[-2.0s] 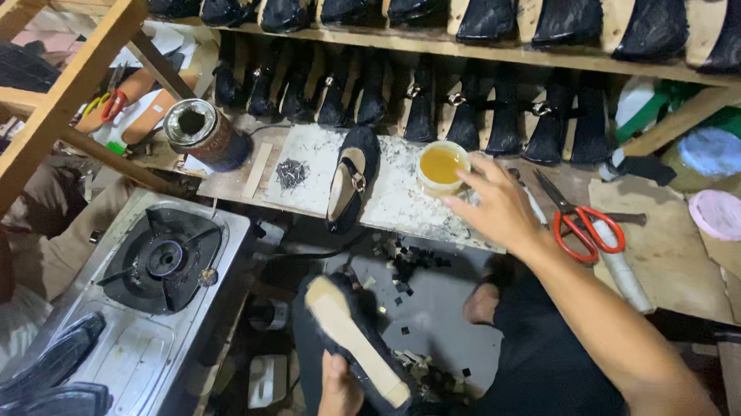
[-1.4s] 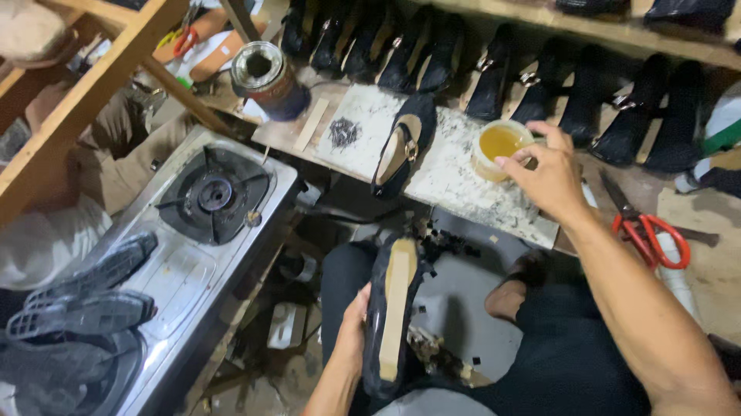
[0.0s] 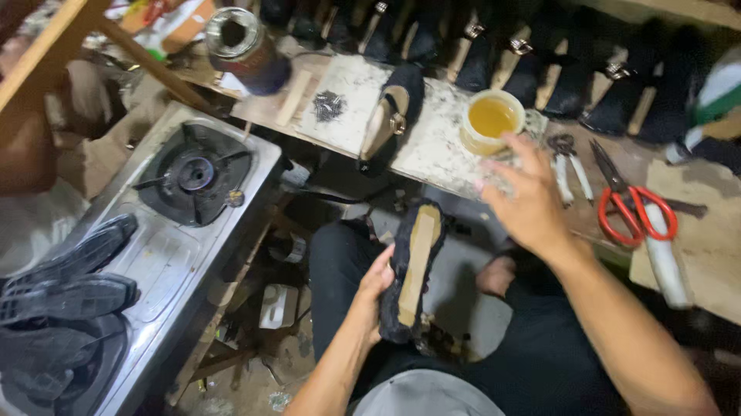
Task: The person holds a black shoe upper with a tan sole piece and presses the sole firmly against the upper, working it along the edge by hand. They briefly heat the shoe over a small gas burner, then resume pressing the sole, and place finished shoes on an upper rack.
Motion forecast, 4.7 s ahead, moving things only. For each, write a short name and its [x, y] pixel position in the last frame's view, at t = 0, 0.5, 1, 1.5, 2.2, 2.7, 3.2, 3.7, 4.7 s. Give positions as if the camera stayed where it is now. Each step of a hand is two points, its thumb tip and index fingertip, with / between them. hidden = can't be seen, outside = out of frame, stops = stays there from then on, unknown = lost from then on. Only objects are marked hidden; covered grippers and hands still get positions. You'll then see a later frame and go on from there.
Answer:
black shoe upper with tan sole piece: [413, 270] [394, 262] [430, 234] [441, 249] [441, 260] [443, 266] [438, 265] [438, 252] [390, 269]
left hand: [390, 270]/[405, 240] [367, 268]/[382, 234] [401, 243]/[411, 208] [416, 247]/[429, 218] [421, 248]/[439, 229] [420, 248]/[442, 242] [413, 247]/[436, 244] [418, 260]/[423, 227] [358, 271]/[381, 230]
right hand: [483, 189]/[486, 166] [499, 140]/[509, 140] [418, 325]/[409, 286] [440, 316]/[423, 292] [433, 320]/[423, 303] [430, 321]/[422, 297] [435, 324]/[428, 302] [440, 335]/[426, 309] [479, 155]/[497, 122]

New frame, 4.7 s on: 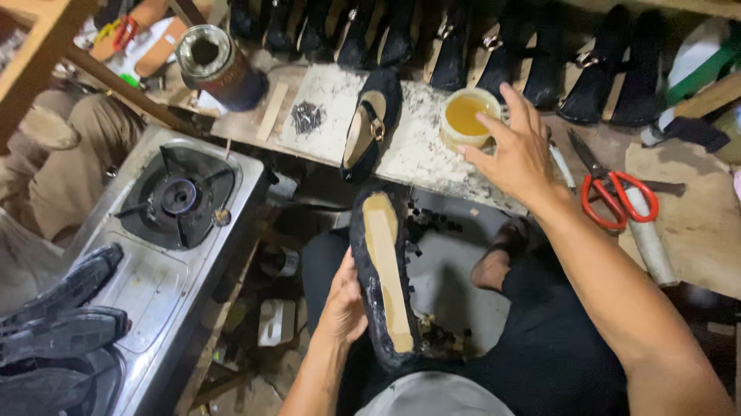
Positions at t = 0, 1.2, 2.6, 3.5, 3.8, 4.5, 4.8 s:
black shoe upper with tan sole piece: [384, 275] [417, 291] [406, 277] [418, 290] [416, 293] [396, 280] [399, 285]
left hand: [352, 280]/[372, 236] [402, 257]/[424, 231] [374, 260]/[401, 231] [404, 279]/[415, 241] [405, 289]/[413, 245] [362, 254]/[384, 225] [373, 274]/[385, 227]
right hand: [462, 153]/[477, 119] [434, 296]/[416, 278] [448, 224]/[441, 209] [438, 259]/[429, 238] [451, 249]/[443, 224] [454, 146]/[468, 118] [456, 140]/[468, 125]

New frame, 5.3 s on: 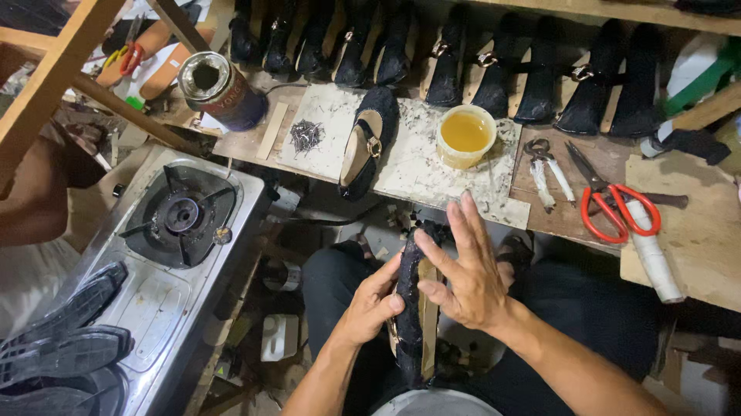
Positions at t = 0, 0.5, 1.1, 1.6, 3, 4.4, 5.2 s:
black shoe upper with tan sole piece: [416, 306] [416, 302] [416, 302] [380, 311] [423, 277] [420, 271] [380, 285]
left hand: [401, 302]/[410, 248] [403, 312]/[409, 253] [399, 316]/[403, 256] [329, 293]/[378, 271] [396, 263]/[410, 242] [400, 278]/[408, 238] [356, 289]/[357, 245]
right hand: [419, 285]/[415, 238] [433, 290]/[418, 266] [450, 264]/[435, 242] [459, 172]/[467, 151] [418, 341]/[403, 314] [427, 331]/[414, 310] [452, 163]/[468, 130]

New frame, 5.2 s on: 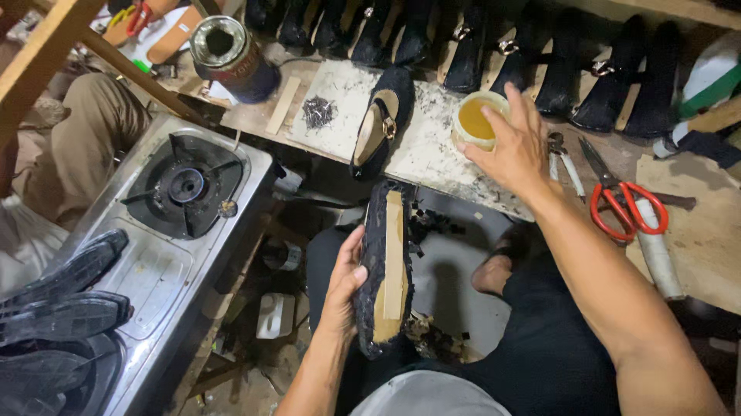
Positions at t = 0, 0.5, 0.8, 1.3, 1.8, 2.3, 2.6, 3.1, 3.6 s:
black shoe upper with tan sole piece: [386, 267] [398, 264] [414, 265] [413, 253] [419, 264] [416, 283] [408, 278] [383, 290] [399, 284]
left hand: [362, 269]/[364, 226] [376, 253]/[382, 222] [393, 256]/[397, 221] [393, 248]/[388, 215] [397, 263]/[396, 225] [399, 273]/[408, 240] [389, 261]/[397, 233] [365, 268]/[374, 241] [385, 270]/[397, 241]
right hand: [464, 151]/[483, 118] [449, 242]/[442, 223] [421, 276]/[417, 228] [412, 316]/[408, 277] [427, 309]/[414, 289] [441, 275]/[432, 255] [428, 290]/[421, 268] [461, 155]/[477, 123] [431, 265]/[427, 223]

